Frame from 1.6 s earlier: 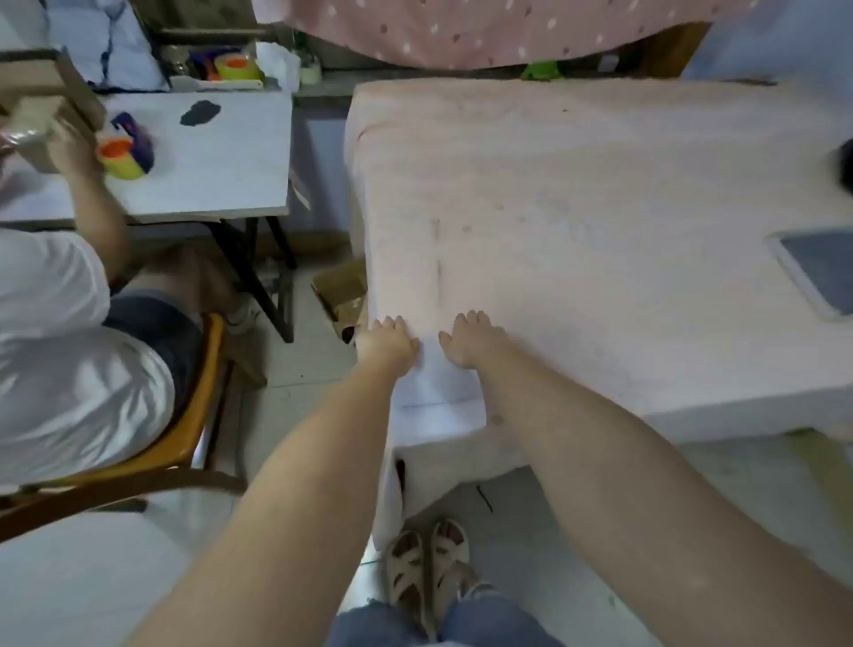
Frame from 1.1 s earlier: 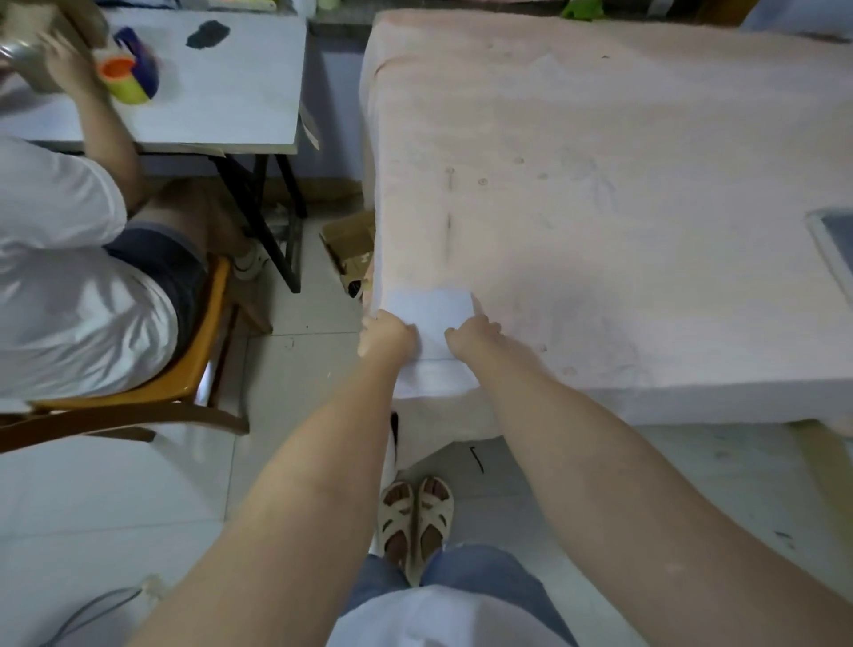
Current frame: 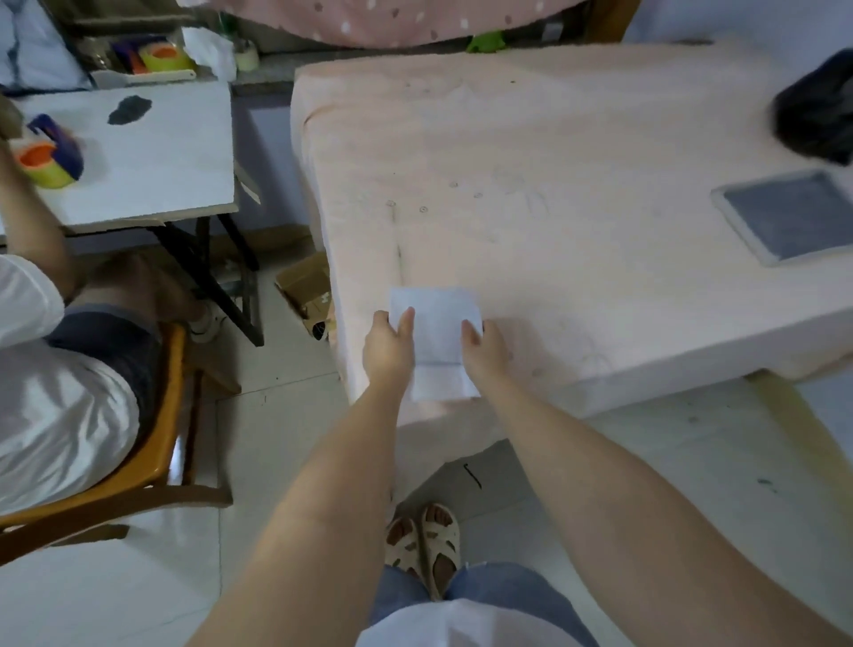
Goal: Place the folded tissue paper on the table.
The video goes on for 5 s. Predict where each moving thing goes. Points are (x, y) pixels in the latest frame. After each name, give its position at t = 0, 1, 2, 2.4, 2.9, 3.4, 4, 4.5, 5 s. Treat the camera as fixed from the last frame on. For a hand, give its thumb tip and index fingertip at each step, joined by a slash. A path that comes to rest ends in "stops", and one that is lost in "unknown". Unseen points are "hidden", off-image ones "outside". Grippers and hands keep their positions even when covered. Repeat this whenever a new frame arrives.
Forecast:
folded white tissue paper: (437, 341) (702, 378) outside outside (820, 205) (750, 211) (708, 224) stops
left hand: (406, 309)/(395, 331) (696, 337)/(661, 342) outside outside/(851, 236) (792, 174)/(773, 191) (720, 195)/(704, 209) (695, 228)/(659, 218) (705, 218)/(684, 199) (693, 229)/(671, 211)
right hand: (466, 321)/(472, 330) (744, 371)/(736, 386) outside outside (839, 194)/(830, 206) (766, 194)/(762, 207) (728, 224)/(723, 191) (717, 231)/(710, 203) (704, 236)/(695, 212)

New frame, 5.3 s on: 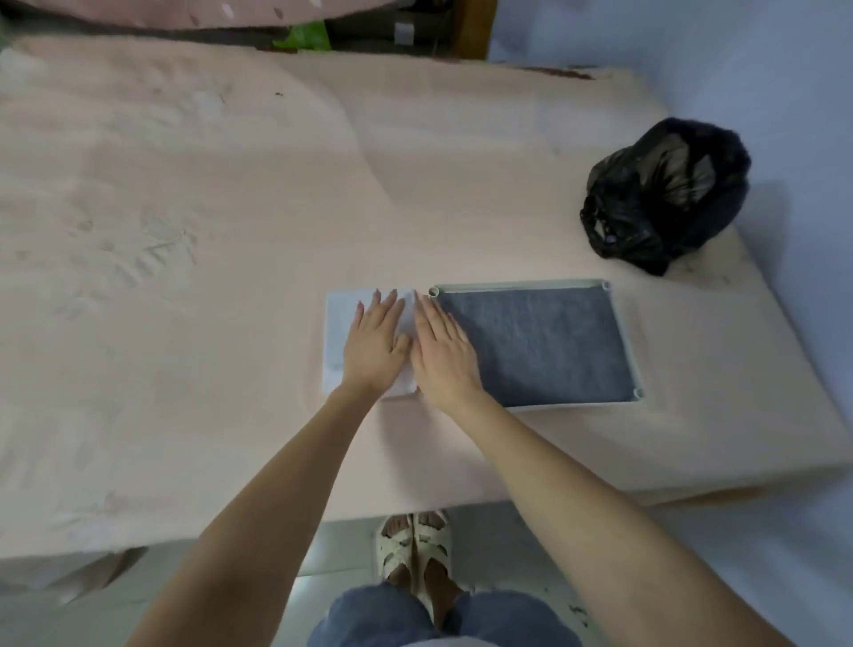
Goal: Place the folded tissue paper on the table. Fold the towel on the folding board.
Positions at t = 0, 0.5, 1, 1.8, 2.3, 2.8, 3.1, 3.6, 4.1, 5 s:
gray towel with white band: (533, 345) (533, 345) (533, 345) (533, 345) (525, 349) (528, 350) (522, 344) (517, 347) stops
left hand: (402, 327)/(398, 294) (468, 368)/(465, 329) (490, 366)/(472, 330) (486, 367)/(462, 338) (574, 337)/(560, 323) (626, 304)/(585, 303) (574, 305)/(574, 313) (523, 313)/(502, 306) (528, 319)/(504, 297) (550, 343)/(530, 307)
right hand: (414, 335)/(419, 298) (544, 361)/(561, 334) (576, 346)/(587, 320) (584, 349)/(609, 334) (597, 333)/(609, 329) (591, 360)/(597, 336) (581, 369)/(582, 340) (533, 389)/(533, 351) (558, 350)/(557, 315) (551, 353)/(556, 308)

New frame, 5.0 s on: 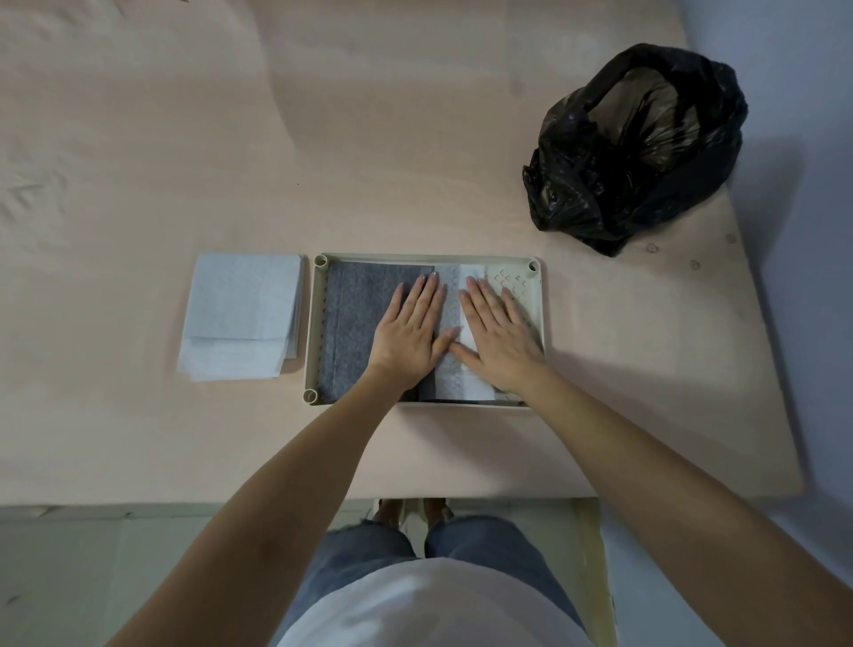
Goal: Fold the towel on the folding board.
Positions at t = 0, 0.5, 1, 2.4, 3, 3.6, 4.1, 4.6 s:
gray towel with white band: (411, 331) (411, 331) (411, 331) (411, 331) (410, 332) (415, 333) (423, 330) (449, 326)
left hand: (453, 327)/(438, 282) (448, 317)/(435, 271) (451, 386)/(450, 306) (444, 360)/(438, 304) (335, 331)/(337, 306) (333, 302)/(318, 269) (354, 283)/(345, 286) (431, 286)/(432, 281)
right hand: (449, 339)/(467, 285) (452, 379)/(469, 297) (455, 394)/(467, 305) (459, 373)/(459, 324) (370, 365)/(374, 349) (322, 356)/(347, 349) (336, 358)/(358, 368) (455, 353)/(459, 369)

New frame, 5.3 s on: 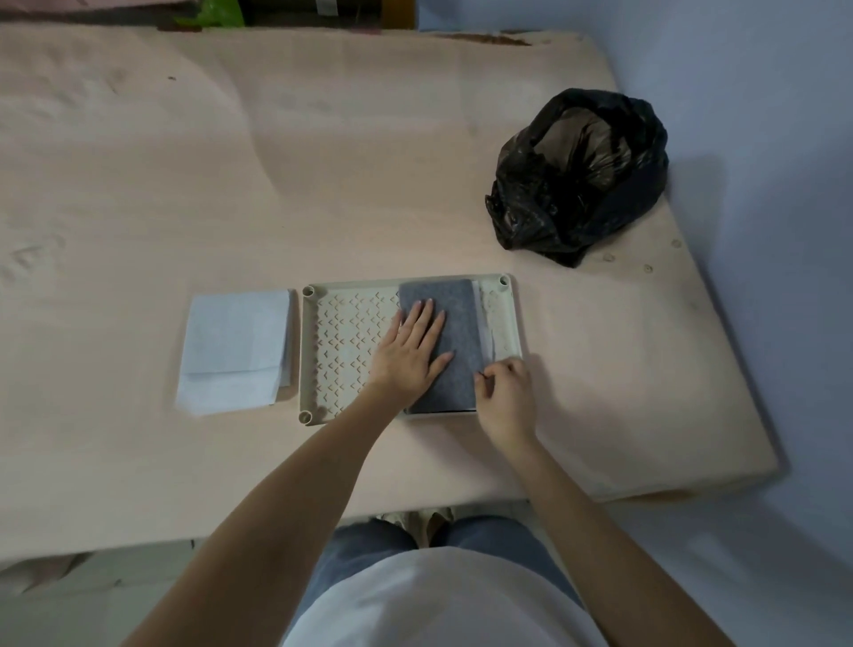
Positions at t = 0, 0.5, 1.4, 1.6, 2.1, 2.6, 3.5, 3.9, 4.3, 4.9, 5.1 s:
gray towel with white band: (445, 345) (449, 346) (410, 348) stops
left hand: (450, 349)/(438, 307) (454, 350)/(442, 309) (422, 356)/(406, 316) (422, 356)/(407, 318) (414, 333)/(399, 298) (404, 338)/(380, 300) (407, 404)/(388, 338) (397, 400)/(383, 341) (367, 321)/(353, 313) (391, 327)/(374, 333) (388, 323)/(385, 324)
right hand: (482, 374)/(485, 381) (486, 377)/(488, 366) (421, 335)/(428, 295) (421, 334)/(429, 298) (416, 337)/(415, 298) (416, 337)/(427, 296) (418, 407)/(419, 335) (432, 401)/(432, 334) (441, 323)/(452, 317) (421, 330)/(437, 327) (422, 327)/(435, 322)

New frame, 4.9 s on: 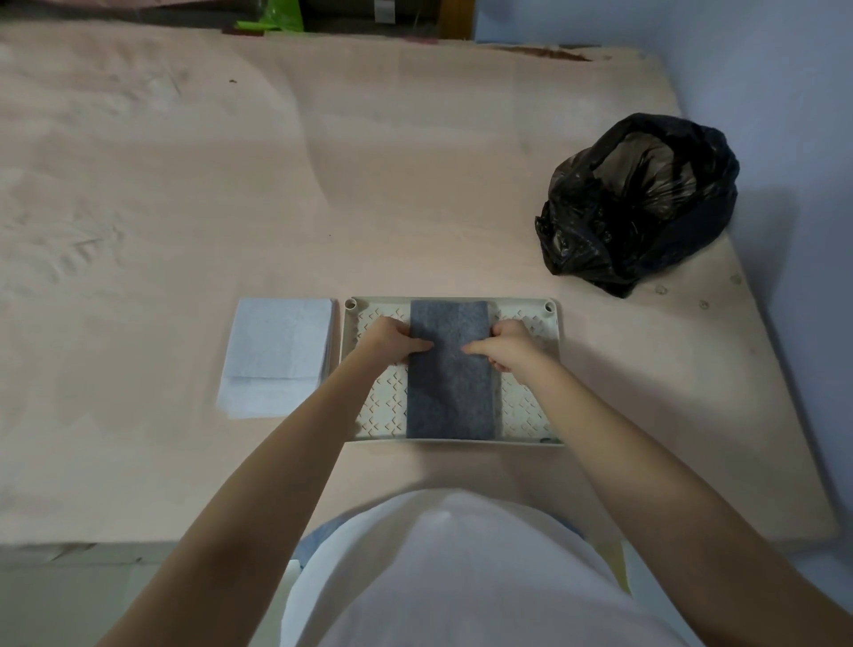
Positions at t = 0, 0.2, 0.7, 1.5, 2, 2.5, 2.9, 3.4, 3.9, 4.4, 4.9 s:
left hand: (430, 344)/(414, 350) (429, 341)/(425, 342) (396, 306)/(422, 337) (428, 336)/(425, 340) (437, 344)/(428, 334) (443, 373)/(423, 334) (459, 381)/(446, 334) (457, 392)/(446, 340) (439, 383)/(429, 335) (457, 392)/(448, 340) (452, 394)/(444, 344)
right hand: (461, 351)/(477, 348) (463, 348)/(475, 344) (506, 300)/(494, 338) (474, 338)/(473, 337) (469, 317)/(473, 336) (460, 366)/(472, 342) (468, 361)/(481, 331) (445, 394)/(454, 342) (465, 391)/(467, 341) (460, 394)/(465, 343) (459, 400)/(465, 349)

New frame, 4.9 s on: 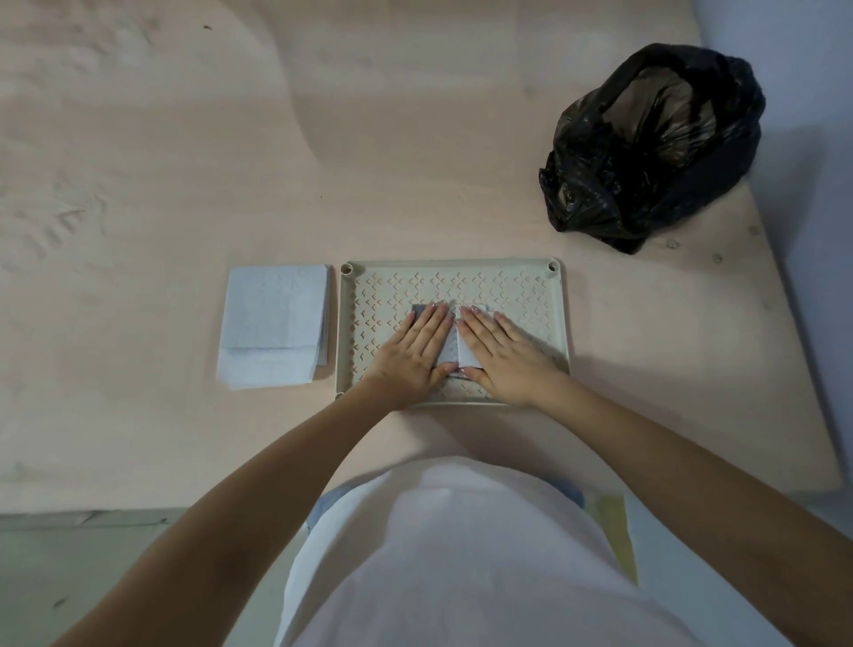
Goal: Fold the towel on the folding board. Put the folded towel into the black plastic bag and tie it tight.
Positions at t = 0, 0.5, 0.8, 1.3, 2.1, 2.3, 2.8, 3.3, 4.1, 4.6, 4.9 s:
gray towel with white band: (453, 340) (454, 338) (452, 339) (456, 327) (576, 301) (613, 295) (677, 188) (666, 136) (675, 139) (635, 157) (635, 157)
black plastic bag: (652, 145) (652, 145) (652, 145) (652, 145) (652, 145) (652, 145) (652, 145) (652, 145) (652, 145) (631, 164) (635, 165)
left hand: (453, 360)/(444, 310) (444, 337)/(411, 312) (447, 336)/(402, 329) (446, 329)/(427, 311) (559, 296)/(543, 277) (597, 291)/(580, 272) (673, 184)/(638, 175) (642, 129)/(621, 110) (654, 122)/(640, 127) (540, 163)/(519, 169) (553, 185)/(555, 195)
right hand: (460, 366)/(466, 313) (470, 335)/(496, 323) (461, 338)/(492, 326) (457, 317)/(473, 314) (588, 304)/(599, 301) (630, 298)/(645, 296) (701, 189)/(706, 188) (689, 137)/(697, 139) (710, 145)/(714, 144) (746, 134)/(722, 157) unknown

